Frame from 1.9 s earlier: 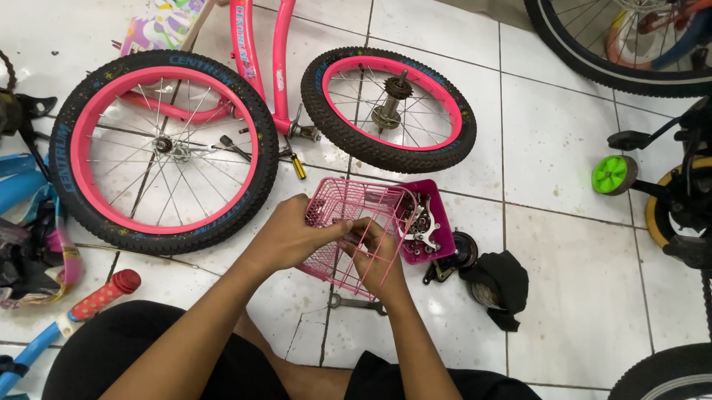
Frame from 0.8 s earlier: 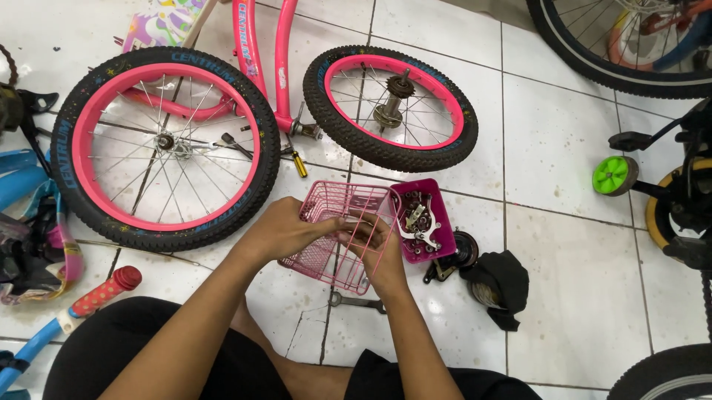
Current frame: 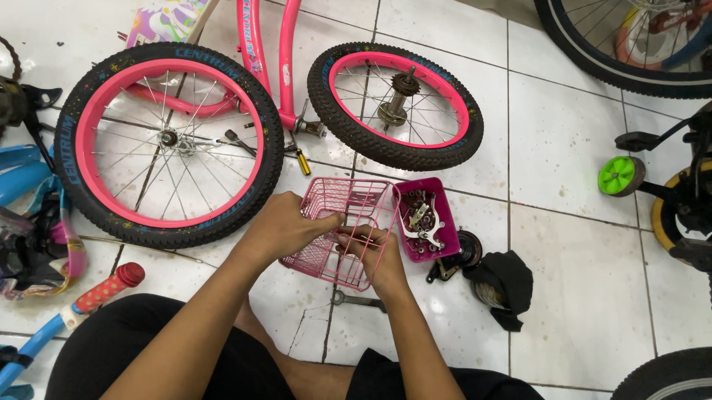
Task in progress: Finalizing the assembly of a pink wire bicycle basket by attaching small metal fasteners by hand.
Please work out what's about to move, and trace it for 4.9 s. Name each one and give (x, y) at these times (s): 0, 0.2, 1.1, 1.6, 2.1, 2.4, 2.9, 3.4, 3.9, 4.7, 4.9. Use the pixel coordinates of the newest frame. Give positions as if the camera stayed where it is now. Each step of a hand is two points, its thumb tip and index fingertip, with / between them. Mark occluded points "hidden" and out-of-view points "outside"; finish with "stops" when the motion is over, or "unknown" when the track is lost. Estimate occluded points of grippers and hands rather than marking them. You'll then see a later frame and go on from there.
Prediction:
left hand: (345, 219)/(309, 239) (343, 219)/(305, 241) (344, 221)/(309, 242) (343, 223)/(311, 242) (349, 224)/(313, 240) (352, 225)/(316, 235) (354, 225)/(315, 238) (355, 222)/(312, 227) (359, 224)/(313, 230) stops
right hand: (339, 240)/(342, 229) (335, 251)/(348, 224) (334, 241)/(347, 215) (335, 242)/(345, 227) (341, 241)/(350, 222) (341, 233)/(346, 219) (339, 245)/(349, 225) (340, 239)/(354, 230) (345, 236)/(348, 226) stops

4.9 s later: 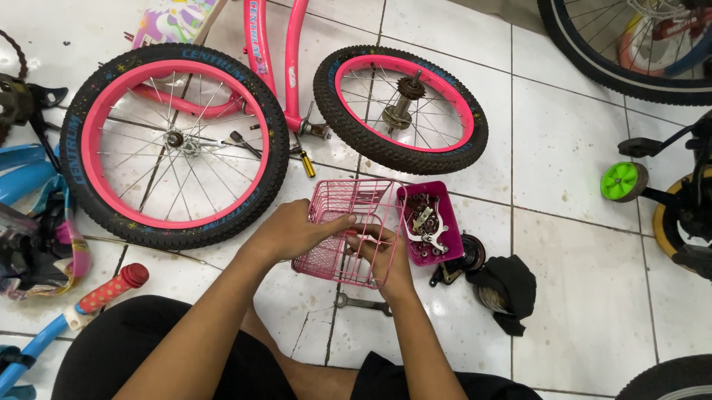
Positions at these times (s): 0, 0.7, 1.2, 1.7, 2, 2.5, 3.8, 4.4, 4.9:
left hand: (364, 224)/(319, 233) (363, 223)/(322, 234) (363, 224)/(320, 234) (363, 226)/(321, 232) (367, 227)/(322, 230) (368, 226)/(321, 228) (320, 180)/(316, 220) (308, 226)/(308, 221) (301, 230)/(305, 225)
right hand: (346, 240)/(352, 226) (349, 240)/(366, 221) (347, 242)/(356, 231) (346, 241)/(356, 239) (347, 236)/(352, 232) (346, 241)/(356, 234) (343, 247)/(359, 227) stops

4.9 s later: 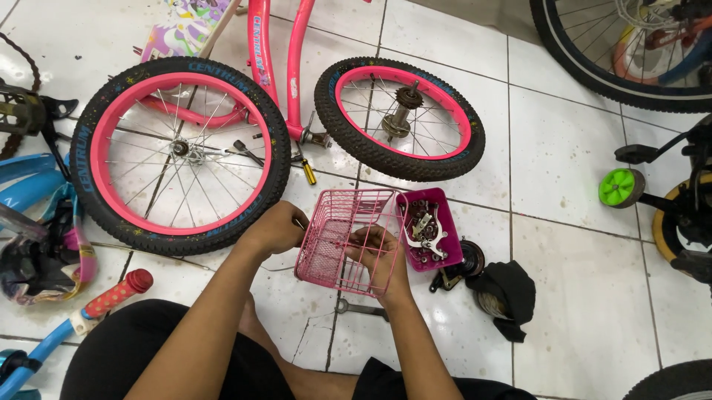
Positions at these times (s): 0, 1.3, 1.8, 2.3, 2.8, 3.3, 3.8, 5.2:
pink wire basket: (350, 241) (350, 241) (349, 241) (347, 243) (353, 241) (334, 234) (325, 229) (338, 227)
stubby red-handled screwdriver: hidden hidden hidden (388, 238) (417, 230) (387, 237) (382, 238) (419, 236)
left hand: (303, 235)/(307, 231) (298, 229)/(302, 233) (302, 227)/(303, 230) (298, 197)/(300, 198) (341, 201)/(346, 206) (312, 190)/(317, 191) (296, 185)/(302, 185) (321, 187)/(325, 183)
right hand: (341, 252)/(357, 233) (345, 249)/(360, 232) (353, 246)/(368, 230) (406, 231)/(391, 229) (407, 228)/(402, 234) (389, 249)/(392, 234) (382, 247)/(383, 224) (398, 227)/(403, 222)

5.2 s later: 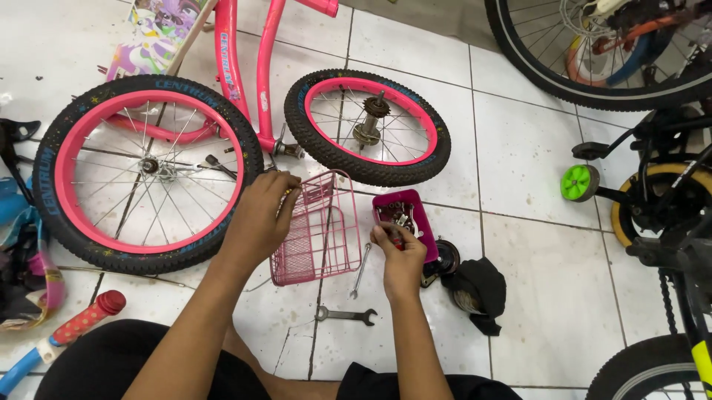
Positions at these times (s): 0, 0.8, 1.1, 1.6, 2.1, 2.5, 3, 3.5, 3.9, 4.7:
stubby red-handled screwdriver: (396, 237) (385, 247) (385, 248) (389, 246) (381, 246) stops
left hand: (297, 193)/(301, 189) (352, 244)/(357, 235) (351, 243)/(355, 236) (351, 244)/(355, 239) (344, 238)/(347, 235) stops
right hand: (375, 229)/(380, 224) (358, 241)/(359, 237) (355, 243)/(356, 239) (357, 238)/(360, 237) (351, 242)/(355, 235) (355, 236)/(353, 238) (356, 236)/(353, 243) (354, 236)/(353, 239) (355, 236)/(353, 242) (353, 240)/(354, 234)

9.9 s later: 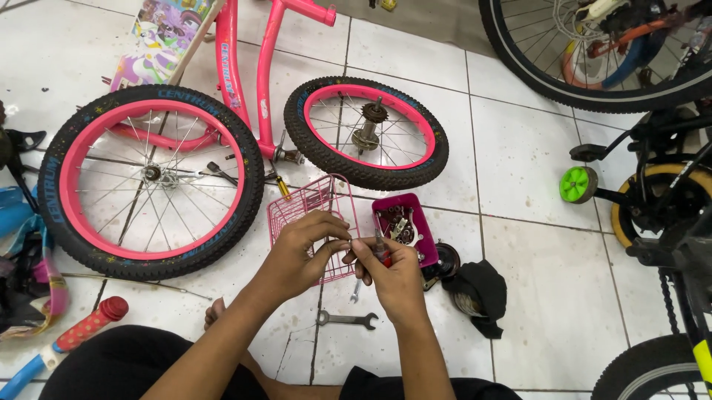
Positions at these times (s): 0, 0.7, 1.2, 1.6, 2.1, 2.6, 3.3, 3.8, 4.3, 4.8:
right hand: (356, 243)/(351, 248) (358, 241)/(351, 252) (354, 243)/(355, 230) (358, 241)/(355, 234) (358, 241)/(354, 233) (358, 241)/(354, 231) stops

